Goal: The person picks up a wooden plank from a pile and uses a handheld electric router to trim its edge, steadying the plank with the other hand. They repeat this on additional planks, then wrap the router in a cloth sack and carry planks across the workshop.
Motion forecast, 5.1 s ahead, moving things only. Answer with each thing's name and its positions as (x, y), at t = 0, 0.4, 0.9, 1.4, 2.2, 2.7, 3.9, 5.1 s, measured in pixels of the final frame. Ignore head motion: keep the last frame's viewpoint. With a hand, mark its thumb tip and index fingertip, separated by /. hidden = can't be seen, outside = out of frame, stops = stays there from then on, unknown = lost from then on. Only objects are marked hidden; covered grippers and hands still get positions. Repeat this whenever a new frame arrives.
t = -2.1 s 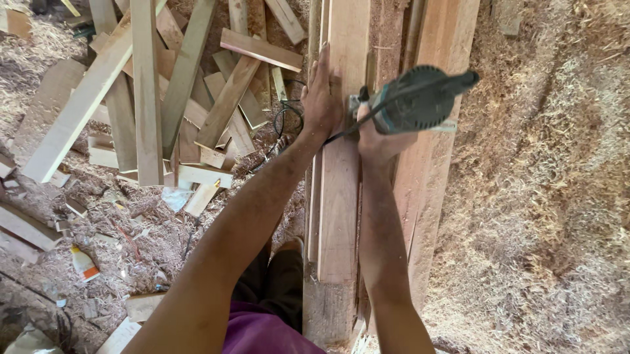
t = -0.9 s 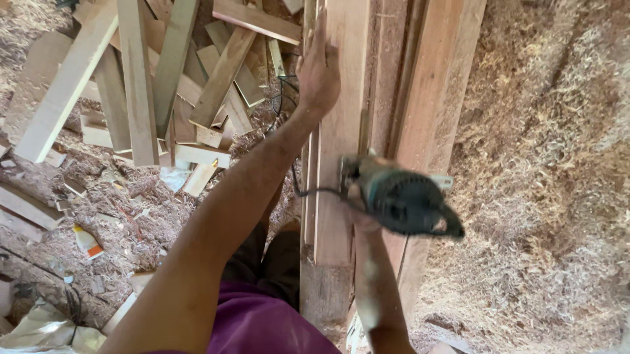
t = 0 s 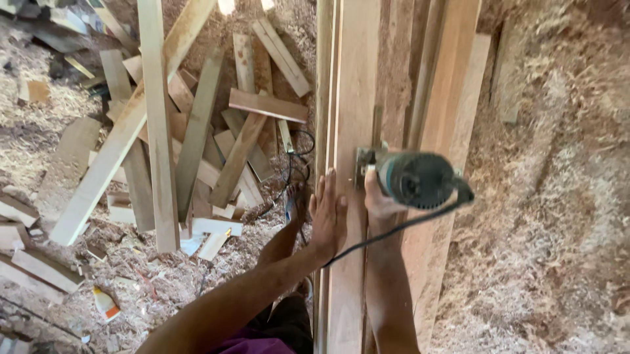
teal handheld electric router: (407, 177) (402, 190) (403, 143) (410, 83) outside outside (399, 154) (420, 40)
long pale wooden plank: (352, 167) (353, 133) (351, 123) (353, 96) (354, 92) (354, 83) (351, 85) (355, 72)
left hand: (343, 197)/(331, 172) outside (353, 4)/outside (350, 12)/outside (350, 18)/outside (350, 23)/(335, 2) outside outside
right hand: (371, 171)/(398, 158) (370, 167)/(399, 154) (363, 135)/(398, 129) (379, 76)/(407, 71) outside outside (361, 144)/(388, 123) (381, 37)/(411, 19)

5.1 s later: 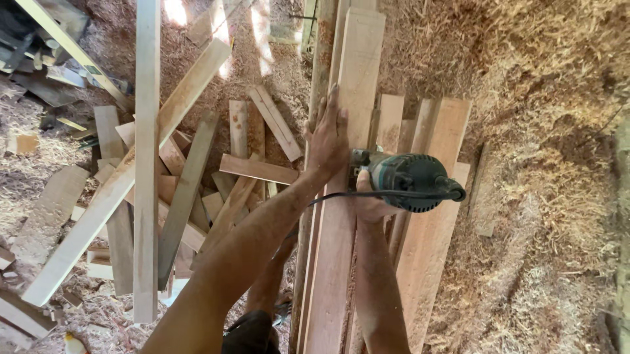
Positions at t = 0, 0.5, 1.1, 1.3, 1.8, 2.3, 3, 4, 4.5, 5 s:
teal handheld electric router: (402, 180) (406, 144) (415, 103) (422, 80) (431, 22) (431, 5) (444, 293) outside outside (454, 349)
long pale wooden plank: (341, 192) (341, 187) (343, 188) (345, 185) (345, 180) (345, 183) (338, 207) (409, 241) stops
long pale wooden plank: (362, 5) (362, 5) (362, 5) (362, 5) (362, 5) (362, 5) (362, 5) (327, 241) (338, 230) (335, 252)
left hand: (344, 112)/(334, 88) (345, 111)/(334, 85) (346, 113)/(334, 90) (346, 113)/(335, 89) (345, 116)/(336, 93) (345, 114)/(337, 92) (364, 127)/(341, 90) (386, 224)/(348, 186) (367, 203)/(333, 156) (345, 276)/(320, 242)
right hand: (366, 169)/(395, 158) (371, 138)/(407, 131) (378, 101)/(409, 94) (384, 81)/(418, 75) (391, 28)/(435, 17) (389, 7)/outside (410, 279)/(439, 278) outside outside (422, 331)/(434, 332)

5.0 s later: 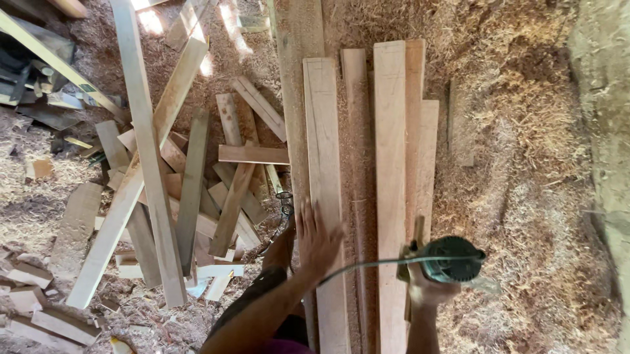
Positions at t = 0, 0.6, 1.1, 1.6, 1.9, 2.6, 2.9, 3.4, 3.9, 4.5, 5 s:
teal handheld electric router: (443, 261) (378, 86) (370, 77) (368, 92) (372, 107) (378, 164) (381, 184) (381, 249) (384, 295) (382, 346) (385, 309)
long pale wooden plank: (327, 202) (328, 184) (329, 189) (332, 198) (334, 199) (337, 229) (338, 246) (340, 272) (342, 288) (340, 275) (340, 247)
left hand: (341, 223)/(313, 198) (314, 137)/(304, 118) (315, 138)/(306, 118) (315, 125)/(306, 106) (316, 119)/(306, 100) (324, 152)/(306, 129) (322, 181)/(308, 160) (323, 217)/(311, 196) (325, 245)/(314, 224) (344, 249)/(316, 229) (356, 215)/(310, 186)
right hand: (414, 252)/(424, 250) (346, 90)/(365, 79) (336, 82)/(363, 66) (337, 104)/(353, 95) (339, 119)/(361, 105) (345, 173)/(366, 161) (347, 193)/(369, 183) (349, 251)/(366, 243) (353, 293)/(377, 284) (349, 338)/(367, 326) (355, 302)/(370, 287)

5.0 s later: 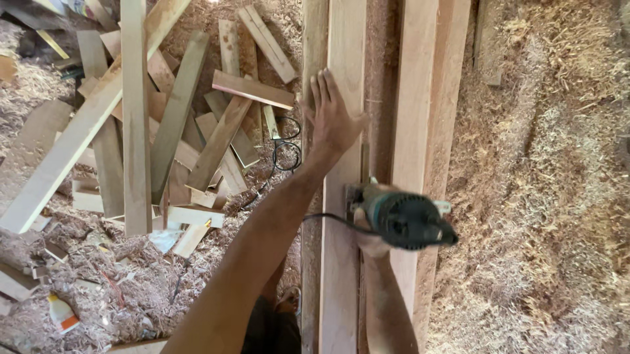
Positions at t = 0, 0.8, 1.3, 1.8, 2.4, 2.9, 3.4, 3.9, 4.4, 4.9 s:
teal handheld electric router: (399, 215) (409, 158) (411, 197) (415, 248) (413, 321) outside outside outside (401, 324) (398, 287)
long pale wooden plank: (342, 177) (347, 213) (346, 237) (347, 247) (348, 259) (348, 262) (348, 258) (348, 260) (346, 246) (346, 232)
left hand: (369, 113)/(321, 66) (337, 138)/(324, 117) (337, 142)/(327, 120) unknown
right hand: (362, 209)/(381, 190) (369, 162)/(393, 151) (369, 199)/(398, 188) (374, 247)/(405, 235) (378, 305)/(419, 313) (372, 346)/(399, 333) outside/(393, 347) outside/(388, 339) (364, 315)/(389, 300) (361, 278)/(391, 258)

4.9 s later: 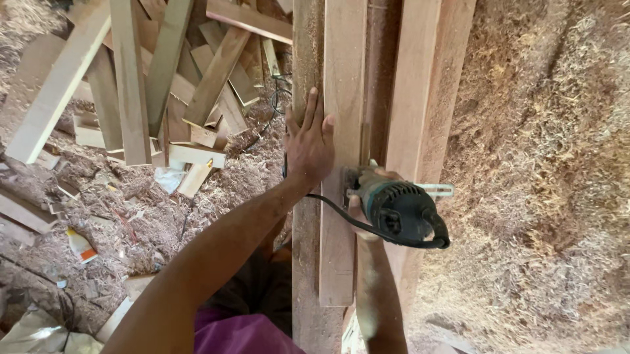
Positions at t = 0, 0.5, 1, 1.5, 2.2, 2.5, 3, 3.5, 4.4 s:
teal handheld electric router: (392, 203) (399, 155) (407, 87) (396, 208) (389, 244) (396, 147) (395, 110) (393, 55) outside
long pale wooden plank: (342, 152) (342, 137) (342, 142) (341, 164) (341, 158) (341, 129) (340, 65) (340, 23) outside
left hand: (331, 117)/(320, 91) (331, 125)/(319, 98) (331, 125)/(320, 99) (326, 122)/(315, 97) (329, 116)/(319, 90) (330, 126)/(318, 99) outside outside outside
right hand: (353, 193)/(386, 174) (359, 146)/(382, 124) (364, 89)/(392, 71) (354, 190)/(379, 166) (349, 234)/(382, 210) (357, 134)/(380, 116) (383, 78)/(360, 101) (348, 64)/(366, 39) outside

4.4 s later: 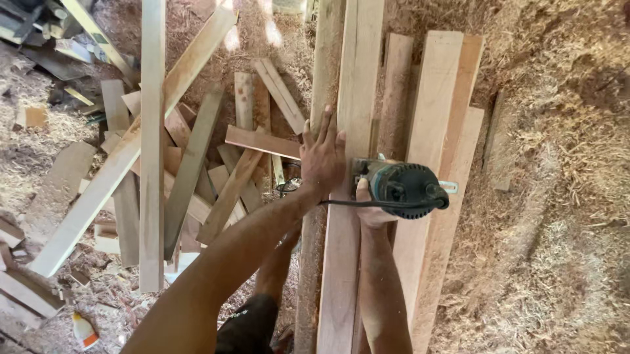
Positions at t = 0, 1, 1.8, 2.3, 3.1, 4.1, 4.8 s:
teal handheld electric router: (402, 187) (417, 56) (398, 181) (381, 314) (403, 176) (426, 39) (418, 237)
long pale wooden plank: (348, 177) (352, 159) (348, 168) (343, 206) (346, 192) (347, 185) (344, 225)
left hand: (343, 134)/(334, 110) (341, 142)/(334, 120) (389, 27)/outside (371, 144)/(328, 98) (346, 136)/(332, 108) (341, 141)/(332, 113) (383, 229)/(392, 214)
right hand: (366, 175)/(393, 170) (378, 62)/(411, 48) (359, 178)/(392, 153) (351, 298)/(388, 276) (366, 166)/(394, 151) (387, 45)/(423, 34) (395, 234)/(435, 225)

